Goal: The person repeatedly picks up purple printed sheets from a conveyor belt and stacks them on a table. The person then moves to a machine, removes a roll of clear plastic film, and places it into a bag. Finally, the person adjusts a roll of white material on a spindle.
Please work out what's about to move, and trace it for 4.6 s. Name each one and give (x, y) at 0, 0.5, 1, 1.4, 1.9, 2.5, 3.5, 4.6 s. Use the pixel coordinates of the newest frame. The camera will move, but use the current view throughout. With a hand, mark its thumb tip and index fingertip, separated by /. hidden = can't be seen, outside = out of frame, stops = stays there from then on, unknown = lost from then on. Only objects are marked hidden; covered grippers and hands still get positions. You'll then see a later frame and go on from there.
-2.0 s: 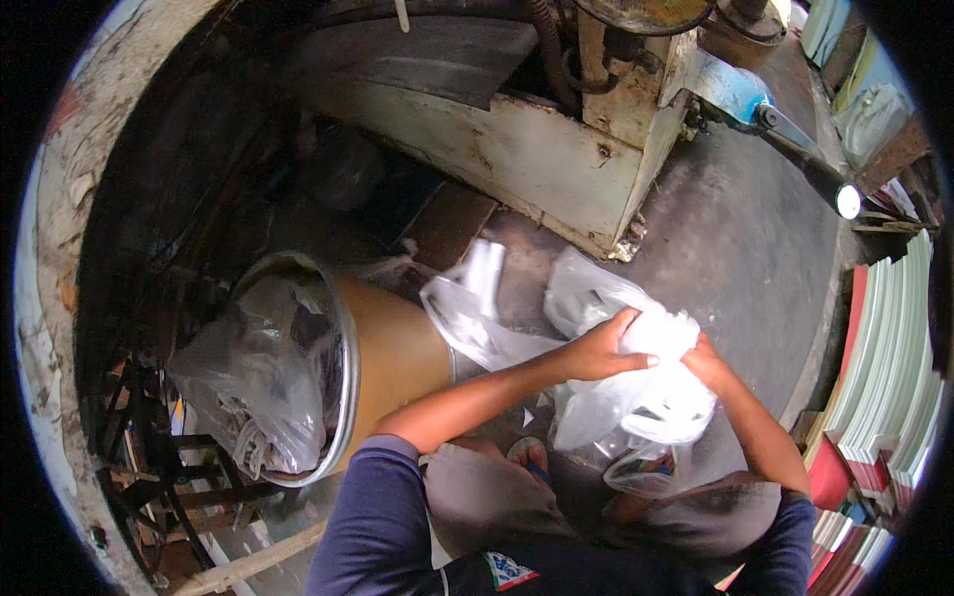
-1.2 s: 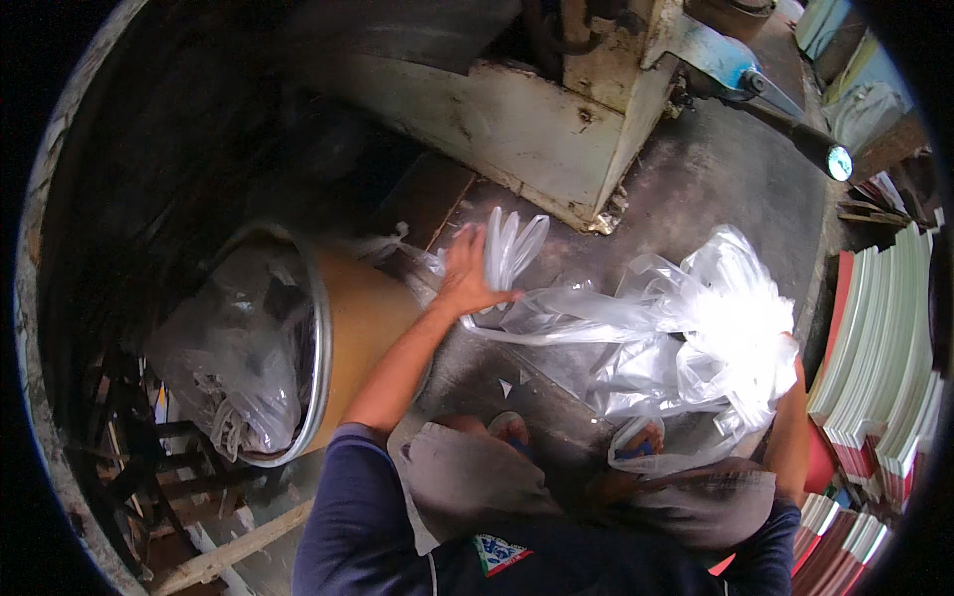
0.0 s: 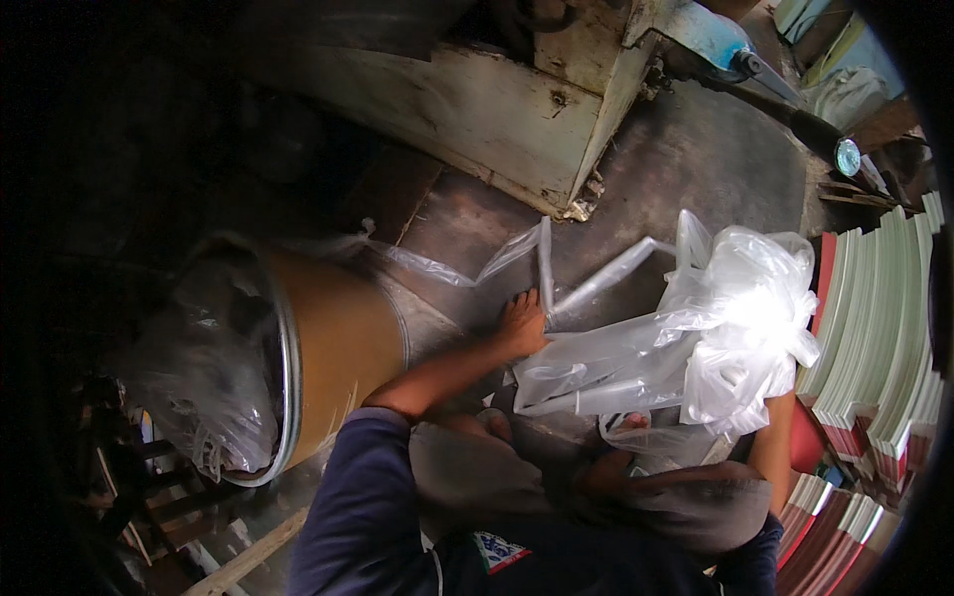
bundle of clear plastic film: (730, 328) (697, 337) (679, 353) (632, 323) (604, 341) (868, 384) (885, 105) hidden
left hand: (552, 346)/(546, 290) (441, 243)/(417, 233) (479, 289)/(471, 289) (631, 307)/(637, 284) (660, 344)/(662, 354) unknown
right hand: (714, 333)/(719, 321) (724, 350)/(729, 339) (721, 348)/(725, 336) (656, 305)/(657, 291) (692, 356)/(688, 312) unknown

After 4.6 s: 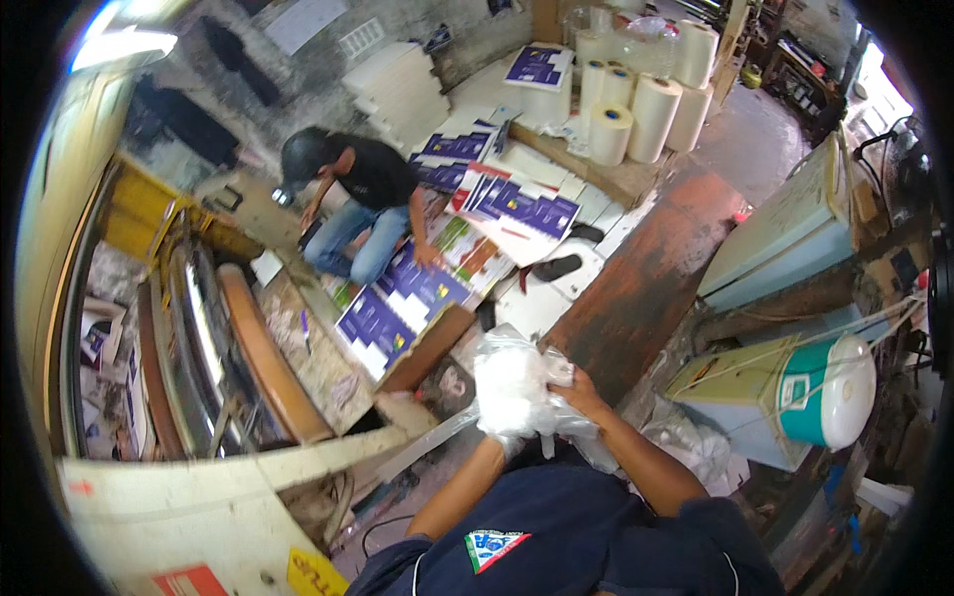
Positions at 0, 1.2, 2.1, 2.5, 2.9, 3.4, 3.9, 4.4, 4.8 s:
bundle of clear plastic film: (519, 387) (691, 129) (868, 173) (853, 228) (823, 221) (823, 221) hidden hidden hidden
left hand: (546, 385)/(540, 362) (720, 107)/(711, 106) (820, 115)/(819, 118) (737, 104)/(733, 102) (792, 124)/(790, 124) (787, 117)/(786, 121) (769, 78)/(764, 78) (768, 63)/(764, 63) (744, 35)/(737, 32)
right hand: (543, 388)/(548, 365) (731, 93)/(729, 95) (867, 142)/(880, 145) (855, 189)/(865, 195) (792, 150)/(793, 152) (767, 162)/(761, 160) (810, 141)/(808, 143) (812, 118)/(811, 119) (789, 61)/(789, 63)

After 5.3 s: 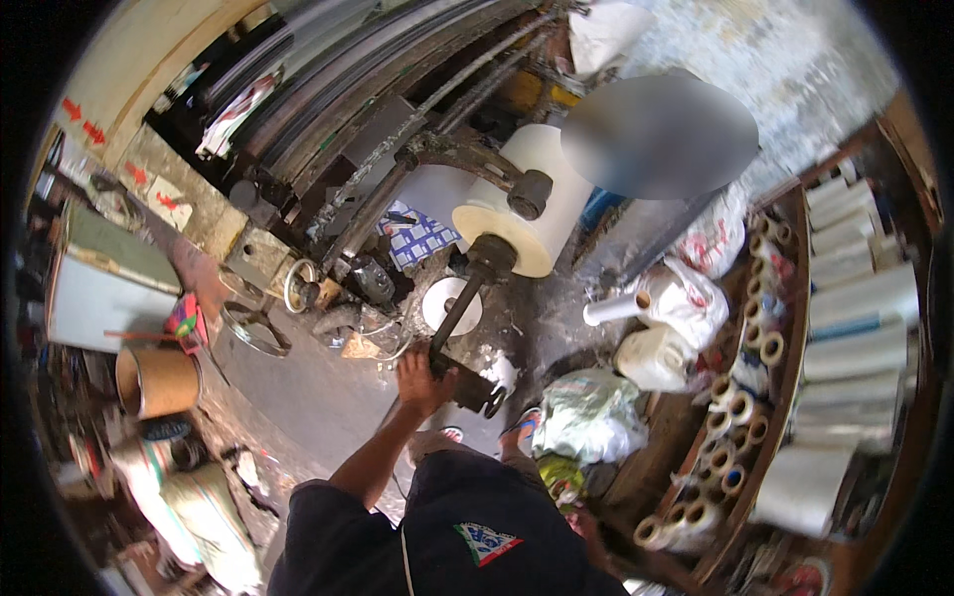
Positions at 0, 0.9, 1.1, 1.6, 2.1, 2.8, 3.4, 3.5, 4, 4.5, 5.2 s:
thin cord with black loop: hidden hidden hidden outside outside (512, 13) (533, 119) (540, 114) (546, 120) (510, 144) (475, 67)
left hand: (454, 373)/(426, 343) (560, 229)/(539, 227) (539, 185)/(525, 181) (519, 166)/(503, 145) (535, 151)/(523, 131) (580, 118)/(530, 133) (525, 136)/(534, 130) (525, 141)/(534, 134) (537, 142)/(529, 130) (513, 168)/(525, 163) (529, 216)/(524, 202)
right hand: (579, 503)/(572, 509) (536, 170)/(524, 182) (532, 136)/(517, 145) outside outside (549, 28)/(547, 25) (554, 100)/(537, 102) (554, 96)/(542, 90) (554, 96)/(550, 88) (501, 124)/(499, 119) (495, 154)/(486, 154)

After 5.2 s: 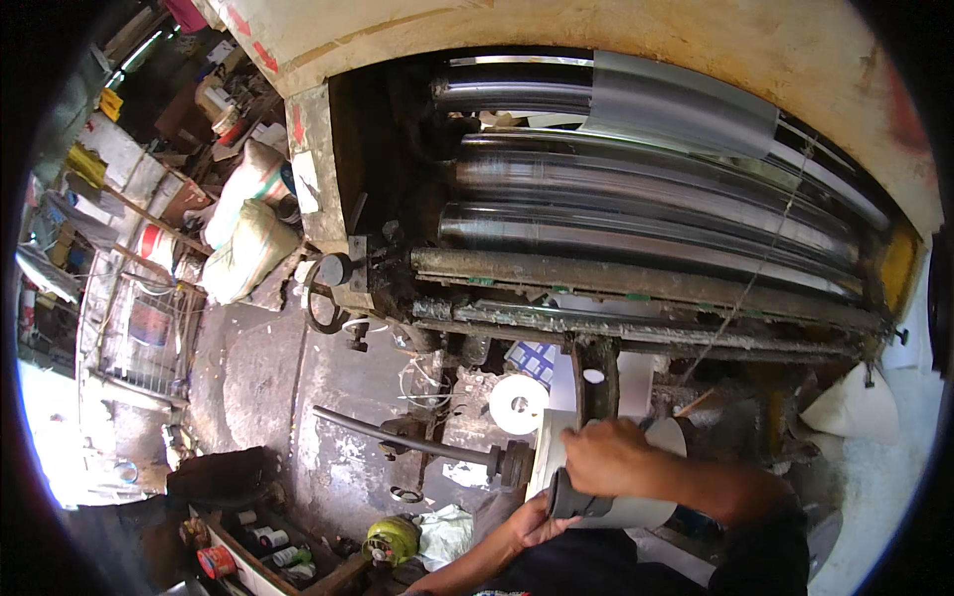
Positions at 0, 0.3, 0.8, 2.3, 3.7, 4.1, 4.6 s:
thin cord with black loop: (701, 365) (697, 371) (643, 450) stops
left hand: (555, 495)/(574, 482) (537, 499)/(551, 492) (545, 504)/(529, 479) (533, 494)/(528, 468) (556, 504)/(551, 469) (567, 507)/(551, 469) (544, 507)/(540, 472)
right hand: (572, 464)/(577, 448) (566, 498)/(564, 484) (688, 503)/(681, 501) (544, 514)/(541, 499) (558, 511)/(528, 507) (555, 511)/(532, 503) (530, 525)/(509, 532)

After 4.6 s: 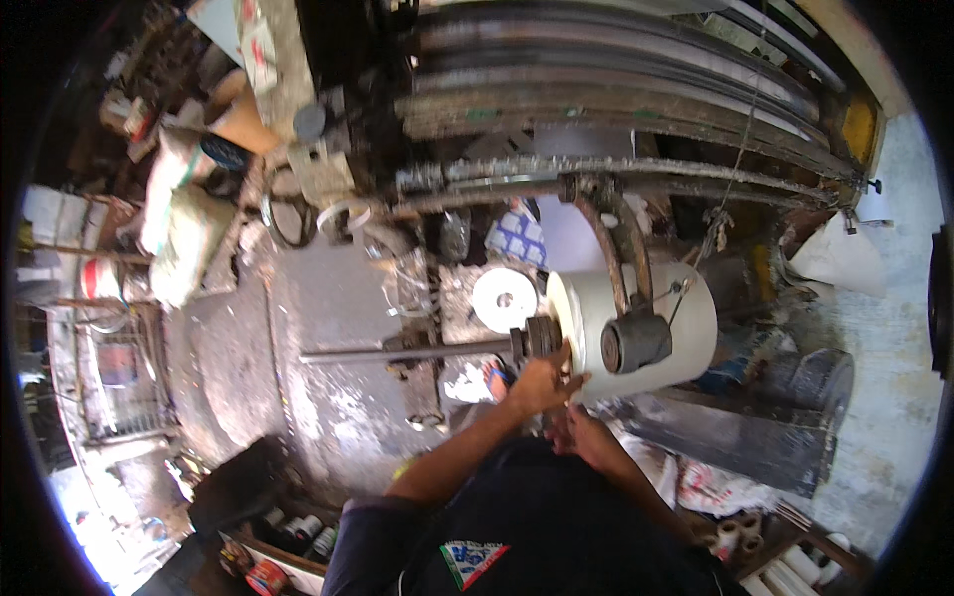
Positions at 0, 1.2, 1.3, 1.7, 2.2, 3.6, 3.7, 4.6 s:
white film roll: (629, 328) (579, 283) (576, 282) (573, 287) (568, 280) (535, 351) (543, 344) (543, 346)
left hand: (586, 379)/(568, 344) (579, 384)/(564, 357) (579, 383)/(564, 356) (579, 385)/(562, 354) (587, 379)/(565, 349) (607, 364)/(586, 335) stops
right hand: (578, 404)/(556, 420) (310, 102)/(312, 97) (312, 99)/(313, 96) (309, 89)/(312, 82) (315, 93)/(307, 71) (533, 481)/(537, 474) (553, 478)/(559, 475) (435, 284)/(443, 282)

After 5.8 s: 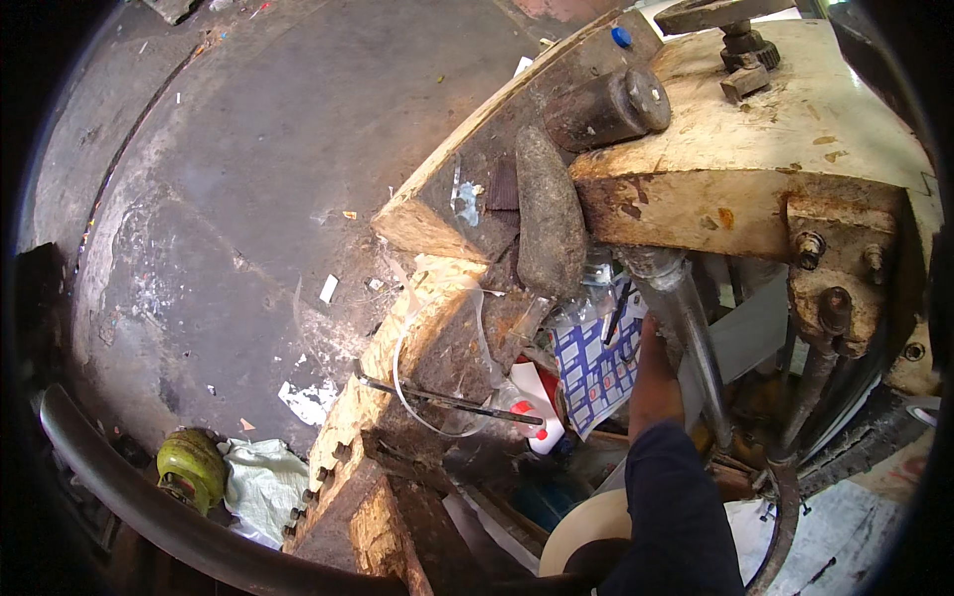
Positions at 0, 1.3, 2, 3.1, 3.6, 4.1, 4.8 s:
white film roll: (589, 533) (586, 527) (606, 510) (606, 510) (606, 510) (606, 510) (620, 507)
narrow plastic film strip: hidden hidden hidden hidden (822, 514) outside hidden
left hand: (625, 583)/(637, 553) outside/(631, 591) outside outside unknown
right hand: (643, 301)/(652, 306) (625, 310)/(623, 316) unknown

